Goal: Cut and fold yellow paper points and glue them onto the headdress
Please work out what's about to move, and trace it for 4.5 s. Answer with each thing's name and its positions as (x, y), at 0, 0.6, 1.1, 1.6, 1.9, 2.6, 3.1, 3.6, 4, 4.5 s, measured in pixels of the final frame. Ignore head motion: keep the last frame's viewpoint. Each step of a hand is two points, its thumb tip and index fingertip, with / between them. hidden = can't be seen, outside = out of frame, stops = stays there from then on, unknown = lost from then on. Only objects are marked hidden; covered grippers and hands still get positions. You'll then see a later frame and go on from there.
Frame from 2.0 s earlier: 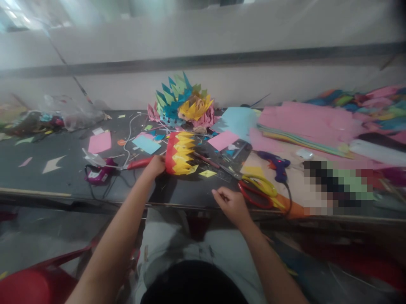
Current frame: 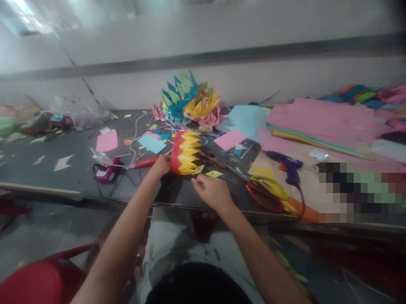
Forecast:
right hand: (194, 179)/(197, 183) (172, 167)/(173, 165) (175, 176)/(173, 170) (198, 178)/(196, 178) (199, 171)/(198, 168) (200, 160)/(190, 169) (198, 163)/(192, 172) (197, 165)/(192, 173) (190, 159)/(192, 160) (185, 162)/(184, 160)

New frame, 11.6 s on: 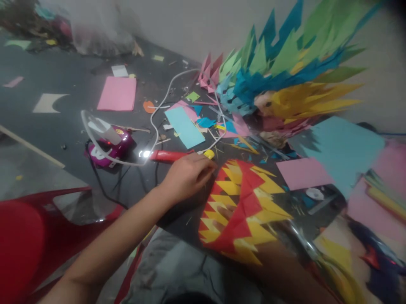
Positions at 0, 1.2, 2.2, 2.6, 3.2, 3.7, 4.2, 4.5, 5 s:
red and yellow paper headdress: (242, 211) (231, 216) (242, 225) (245, 225) (262, 245) (228, 234) (235, 245) (236, 248) (241, 253)
left hand: (211, 170)/(214, 170) (201, 210)/(206, 207) (203, 207)/(199, 204) (203, 204)/(205, 201) (213, 208)/(215, 202) (208, 250)/(205, 223) (210, 264)/(203, 232) (212, 264)/(208, 226) (220, 259)/(212, 213)
right hand: (241, 247)/(225, 247) (229, 256)/(221, 253) (230, 259)/(214, 245) (259, 246)/(253, 254) (289, 278)/(274, 251) (293, 269)/(280, 251) (254, 250)/(245, 245) (285, 262)/(272, 251) outside

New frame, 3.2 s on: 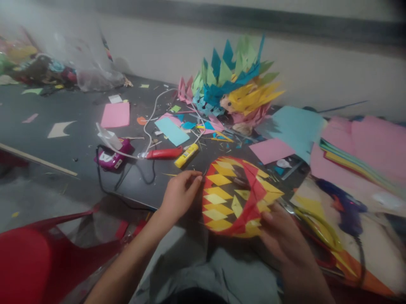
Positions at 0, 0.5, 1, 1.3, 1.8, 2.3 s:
red and yellow paper headdress: (240, 197) (210, 187) (213, 189) (215, 192) (219, 194) (225, 196)
left hand: (200, 179)/(202, 177) (196, 196)/(194, 184) (195, 196)/(191, 186) (197, 198)/(194, 182) (201, 192)/(195, 172) (206, 194)/(199, 178)
right hand: (258, 209)/(250, 199) (265, 210)/(258, 204) (241, 211)/(235, 211) (262, 210)/(254, 208) (358, 239)/(366, 245) unknown

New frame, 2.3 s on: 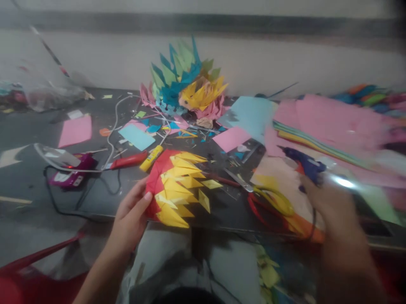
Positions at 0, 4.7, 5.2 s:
dark blue glue gun: hidden (202, 177) (250, 181)
left hand: (152, 190)/(150, 176) (183, 210)/(181, 197) (181, 209)/(183, 201)

